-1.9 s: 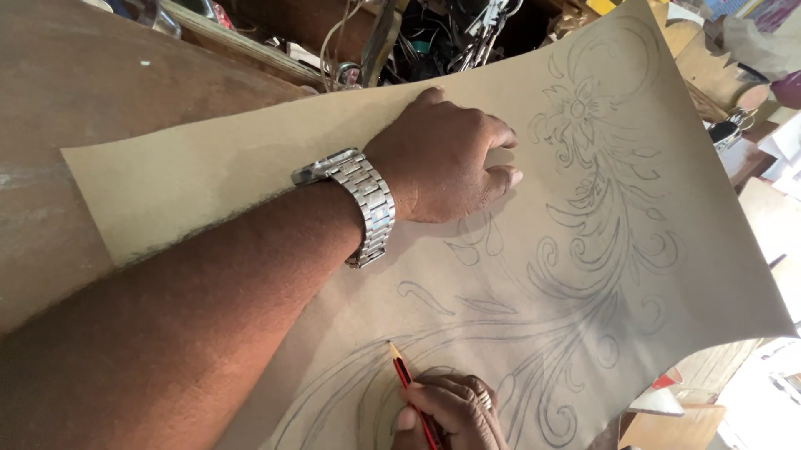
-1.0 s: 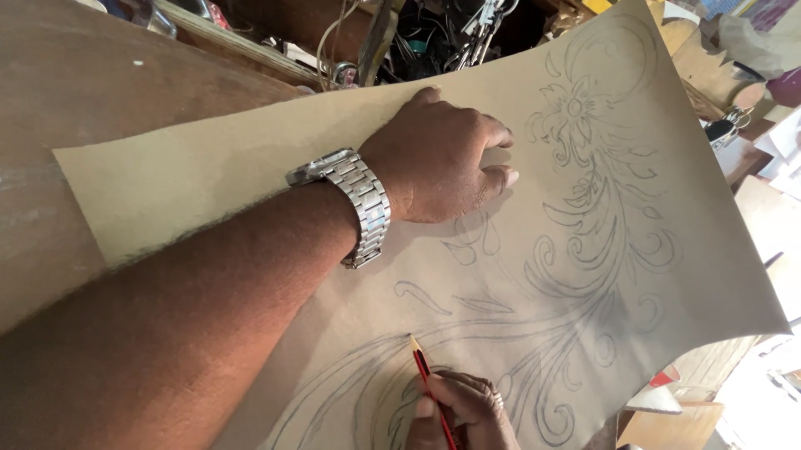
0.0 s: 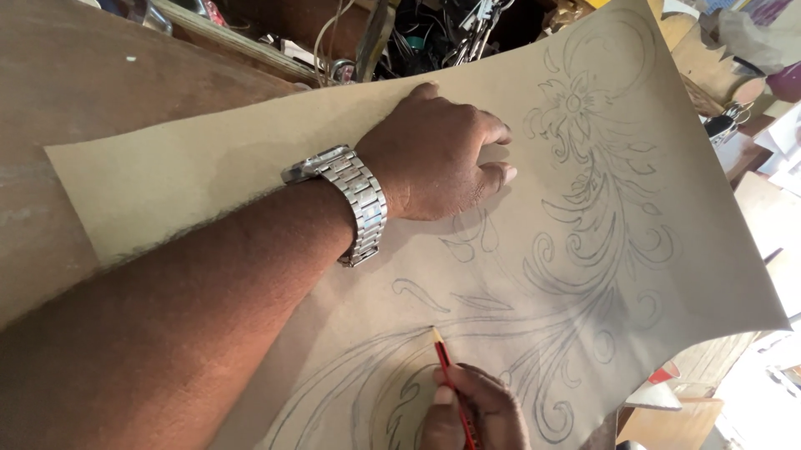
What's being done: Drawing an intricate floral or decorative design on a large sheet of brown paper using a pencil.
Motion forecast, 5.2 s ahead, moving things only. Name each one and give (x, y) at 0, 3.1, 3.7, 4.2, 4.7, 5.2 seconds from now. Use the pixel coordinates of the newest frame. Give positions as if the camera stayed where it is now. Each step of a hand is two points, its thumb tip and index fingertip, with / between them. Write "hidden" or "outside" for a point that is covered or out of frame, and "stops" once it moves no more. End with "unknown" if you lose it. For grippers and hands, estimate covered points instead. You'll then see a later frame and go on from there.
red pencil with black end: (454, 389) hidden (377, 413) (403, 408) (418, 406) (433, 404)

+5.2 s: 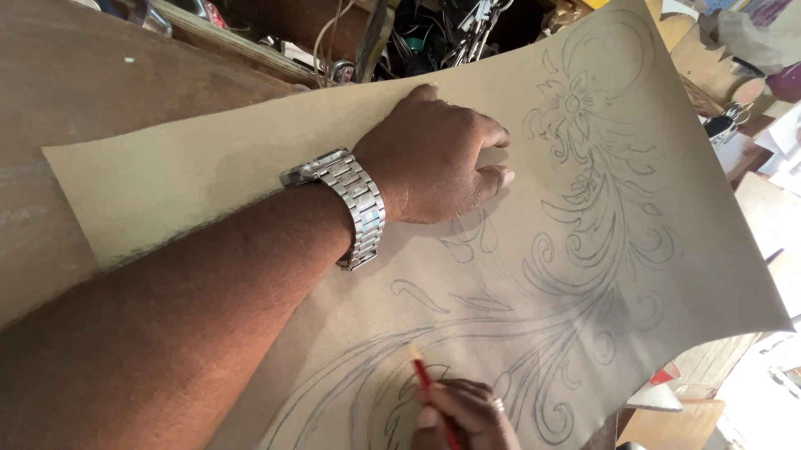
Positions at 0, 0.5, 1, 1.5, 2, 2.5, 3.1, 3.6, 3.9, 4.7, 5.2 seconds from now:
large brown paper sheet with floral drawing: (457, 279) (457, 279) (453, 283) (451, 304) (458, 327) (471, 349) (518, 414) (509, 413) (514, 420) (510, 422) (496, 407)
red pencil with black end: (433, 399) (570, 377) (506, 358) (499, 364) (498, 377) (501, 388) outside outside outside outside outside
left hand: (504, 180)/(496, 146) (504, 183)/(496, 151) (491, 170)/(490, 143) (390, 251)/(410, 215) (334, 357)/(369, 288) outside/(345, 364) (297, 423)/(328, 311) outside/(307, 372) outside/(302, 374) outside/(298, 371) outside/(257, 381)
right hand: (429, 406)/(441, 394) (547, 365)/(544, 336) (477, 341)/(518, 300) (466, 353)/(504, 309) (463, 369)/(499, 326) (468, 376)/(507, 342) outside/(518, 428) outside/(518, 429) outside/(519, 431) (516, 448)/(552, 423) outside/(539, 428)

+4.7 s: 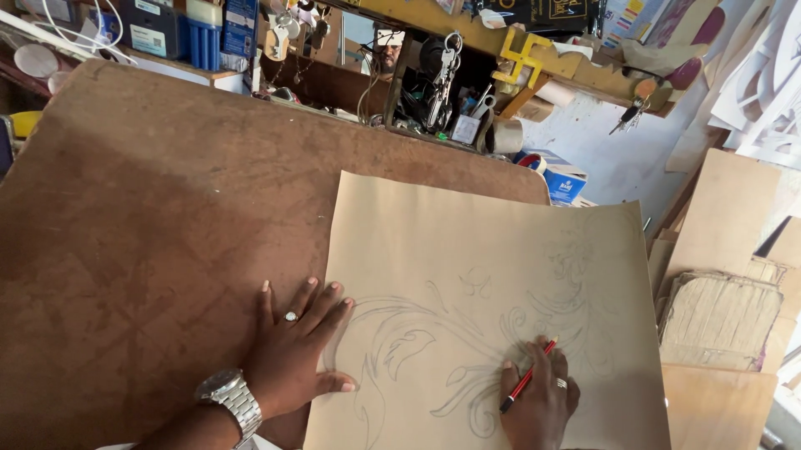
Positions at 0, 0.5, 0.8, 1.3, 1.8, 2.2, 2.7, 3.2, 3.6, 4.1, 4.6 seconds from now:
large brown paper sheet with floral drawing: (486, 325) (472, 312) stops
red pencil with black end: (527, 376) (514, 372) stops
left hand: (353, 387)/(349, 298) (334, 361)/(327, 300) (323, 348)/(321, 305) (320, 344)/(318, 304) (318, 343)/(319, 303) (318, 344)/(319, 304) (319, 344)/(318, 305) (319, 344)/(317, 305) (318, 345)/(317, 305) (320, 363)/(318, 308) (322, 383)/(331, 317)
right hand: (509, 364)/(534, 343) (497, 362)/(520, 343) (495, 362)/(517, 342) stops

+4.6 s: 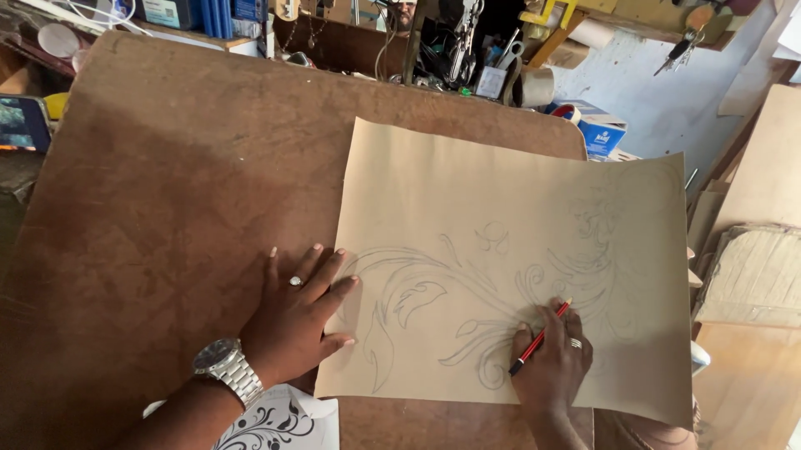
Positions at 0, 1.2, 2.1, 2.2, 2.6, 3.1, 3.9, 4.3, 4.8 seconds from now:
large brown paper sheet with floral drawing: (502, 275) (467, 304) (458, 297) stops
red pencil with black end: (539, 337) (499, 333) (478, 294) stops
left hand: (348, 343)/(355, 279) (404, 330)/(404, 262) stops
right hand: (525, 328)/(542, 309) (477, 314)/(469, 305) (456, 280)/(453, 274) stops

